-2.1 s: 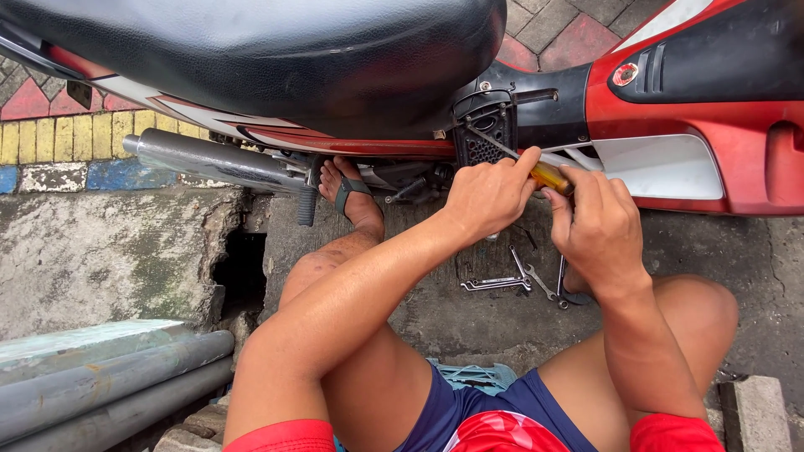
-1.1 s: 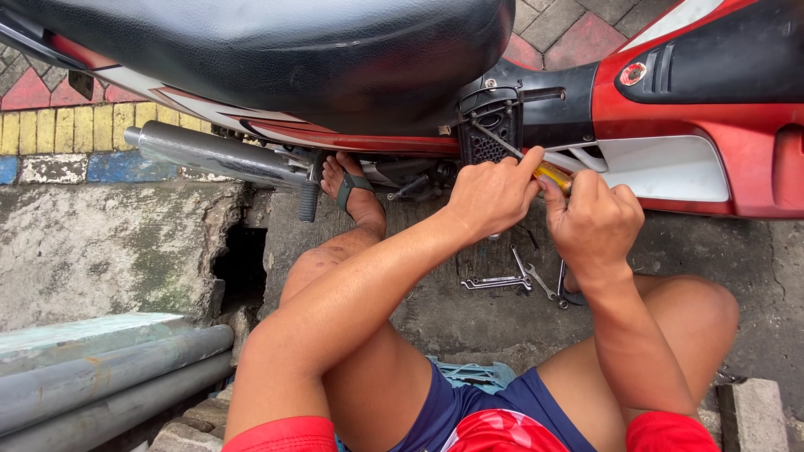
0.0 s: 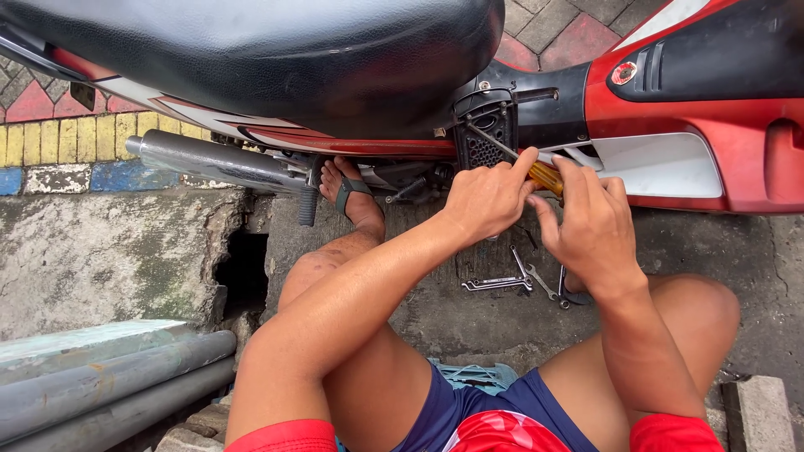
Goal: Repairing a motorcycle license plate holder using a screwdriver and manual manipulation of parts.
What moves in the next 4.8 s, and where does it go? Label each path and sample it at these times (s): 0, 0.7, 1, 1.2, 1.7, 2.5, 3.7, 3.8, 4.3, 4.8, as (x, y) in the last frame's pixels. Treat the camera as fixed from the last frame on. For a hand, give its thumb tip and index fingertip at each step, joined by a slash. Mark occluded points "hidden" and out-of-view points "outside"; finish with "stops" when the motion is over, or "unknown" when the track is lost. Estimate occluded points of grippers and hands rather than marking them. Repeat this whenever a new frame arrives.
screwdriver with amber handle: (529, 166) (529, 166) (528, 165) (525, 163) (527, 162) (523, 150) (520, 151) stops
left hand: (531, 185)/(530, 163) (529, 186)/(530, 161) (528, 182)/(528, 164) (528, 182)/(530, 158) (530, 183)/(531, 153) (512, 191)/(517, 128) (511, 190)/(515, 130) (511, 190)/(515, 130) (510, 189)/(513, 131) (513, 196)/(514, 135)
right hand: (528, 192)/(554, 161) (532, 184)/(571, 196) (534, 186)/(554, 167) (535, 187)/(560, 170) (534, 182)/(560, 170) (560, 178)/(561, 164) (554, 178)/(553, 165) (555, 178)/(552, 165) (545, 179)/(551, 166) (538, 190)/(583, 209)

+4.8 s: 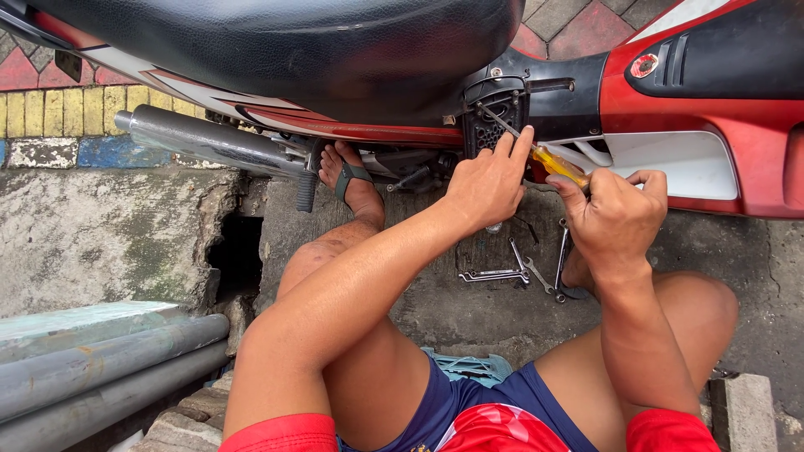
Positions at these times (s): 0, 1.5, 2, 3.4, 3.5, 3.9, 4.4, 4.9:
left hand: (522, 190)/(528, 126) (534, 161)/(523, 134) (533, 163)/(525, 147) (547, 174)/(545, 136) (549, 173)/(544, 145) (548, 164)/(544, 132) (533, 169)/(542, 122) (525, 163)/(536, 119)
right hand: (552, 184)/(597, 206) (548, 173)/(580, 175) (543, 186)/(579, 156) (562, 165)/(593, 191) (561, 169)/(593, 194) (570, 170)/(579, 151) (553, 167)/(579, 149) (532, 173)/(567, 163)

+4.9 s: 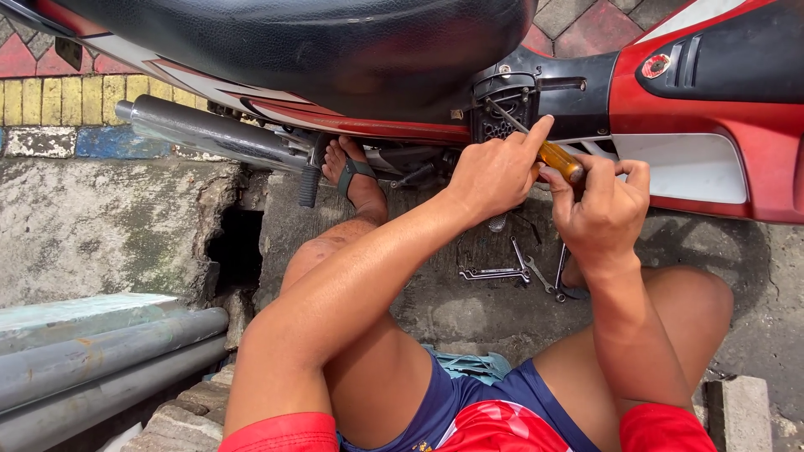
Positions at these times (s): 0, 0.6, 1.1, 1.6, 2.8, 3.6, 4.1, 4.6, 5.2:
screwdriver with amber handle: (539, 144) (542, 135) (544, 132) (534, 121) (546, 131) (544, 142) (549, 116) (557, 125) (544, 124)
left hand: (534, 163)/(546, 118) (519, 178)/(518, 116) (519, 227)/(519, 209) (504, 230)/(509, 222) (485, 226)/(493, 216) (484, 221)/(489, 211) (484, 224)/(487, 211) (484, 222)/(484, 208) (463, 216)/(474, 218)
right hand: (542, 173)/(577, 164) (557, 158)/(588, 146) (567, 148)/(571, 120) (540, 121)/(561, 110) (569, 137)/(572, 136) (540, 150)/(550, 157) (565, 127)/(565, 114) (559, 147)/(574, 120) (537, 131)/(569, 144)

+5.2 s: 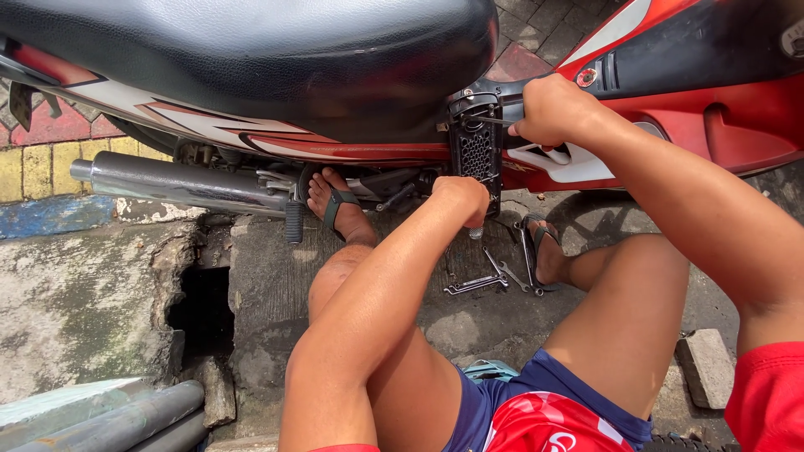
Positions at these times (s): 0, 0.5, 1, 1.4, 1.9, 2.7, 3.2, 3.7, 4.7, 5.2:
screwdriver with amber handle: (519, 124) (516, 118) (529, 125) (524, 128) (529, 128) (583, 165) (542, 194) stops
left hand: (462, 215)/(468, 218) (478, 220)/(472, 208) (473, 220)/(462, 206) (473, 219)/(461, 204) (474, 218)/(461, 202) (461, 194)/(464, 172) (453, 193)/(458, 169) (456, 195)/(452, 170) stops
right hand: (513, 131)/(542, 137) (523, 121)/(525, 118) (537, 139)/(545, 112) (526, 136)/(536, 117) (533, 139)/(545, 118) (592, 175)/(601, 163) (550, 205)/(558, 196) stops

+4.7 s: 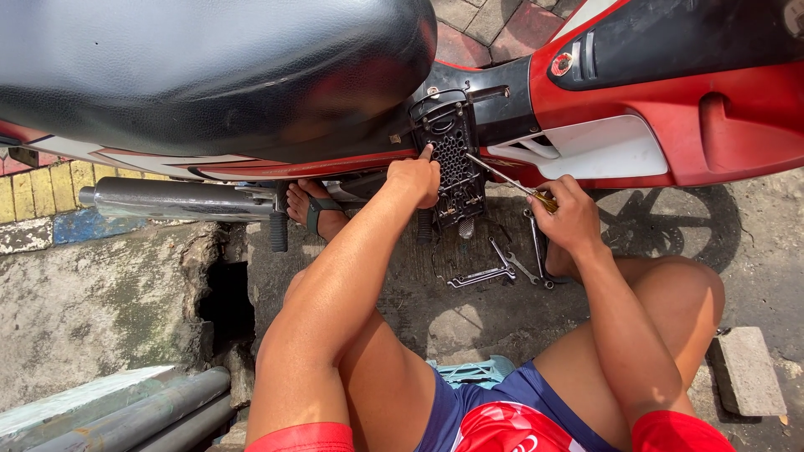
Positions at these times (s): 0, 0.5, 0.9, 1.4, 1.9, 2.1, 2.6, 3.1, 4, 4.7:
screwdriver with amber handle: (523, 188) (524, 190) (525, 190) (536, 180) (529, 179) (519, 181) (515, 183) (485, 159) (477, 159) (470, 163)
left hand: (436, 199)/(430, 169) (436, 199)/(430, 171) (437, 198)/(429, 171) (434, 198)/(429, 170) (434, 197)/(429, 170) (434, 198)/(428, 170) (432, 196)/(428, 169) (432, 199)/(428, 169) (425, 196)/(429, 168) (420, 192)/(429, 167)
right hand: (530, 198)/(539, 190) (531, 204)/(538, 192) (543, 208)/(540, 189) (562, 184)/(569, 180) (553, 186)/(563, 185) (537, 189)/(548, 187) (529, 194)/(541, 193) (503, 173)/(514, 169) (491, 173)/(500, 167) (484, 175)/(492, 170)

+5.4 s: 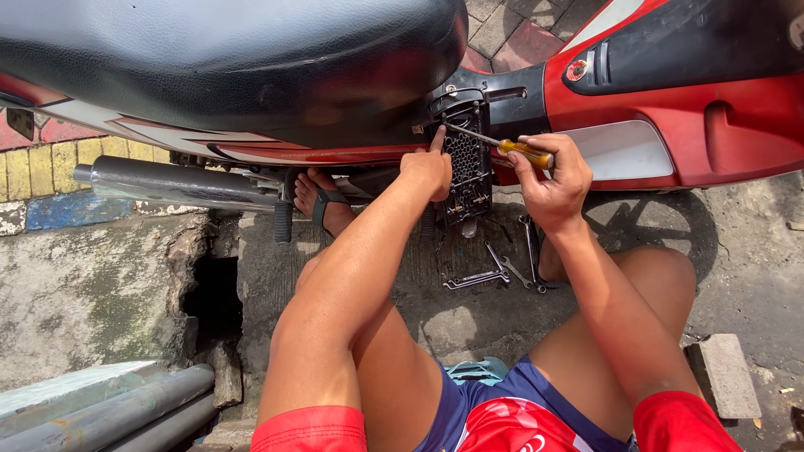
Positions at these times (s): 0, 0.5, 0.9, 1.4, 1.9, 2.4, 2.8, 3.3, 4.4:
screwdriver with amber handle: (500, 144) (494, 140) (478, 138) (482, 142) (490, 145) (505, 145) (536, 183) (544, 200) (556, 193)
left hand: (434, 187)/(441, 162) (434, 186)/(441, 161) (438, 184)/(443, 160) (438, 185)/(443, 160) (437, 186)/(442, 160) (427, 183)/(442, 153) (429, 188)/(446, 153) (458, 176)/(463, 181) (481, 195)/(477, 176)
right hand: (511, 148)/(529, 146) (506, 138)/(517, 132) (483, 146)/(494, 139) (484, 151)/(507, 142) (498, 156)/(524, 148) (521, 153)/(544, 147) (568, 193)/(583, 192) (577, 208)/(582, 209) (561, 204)/(545, 222)

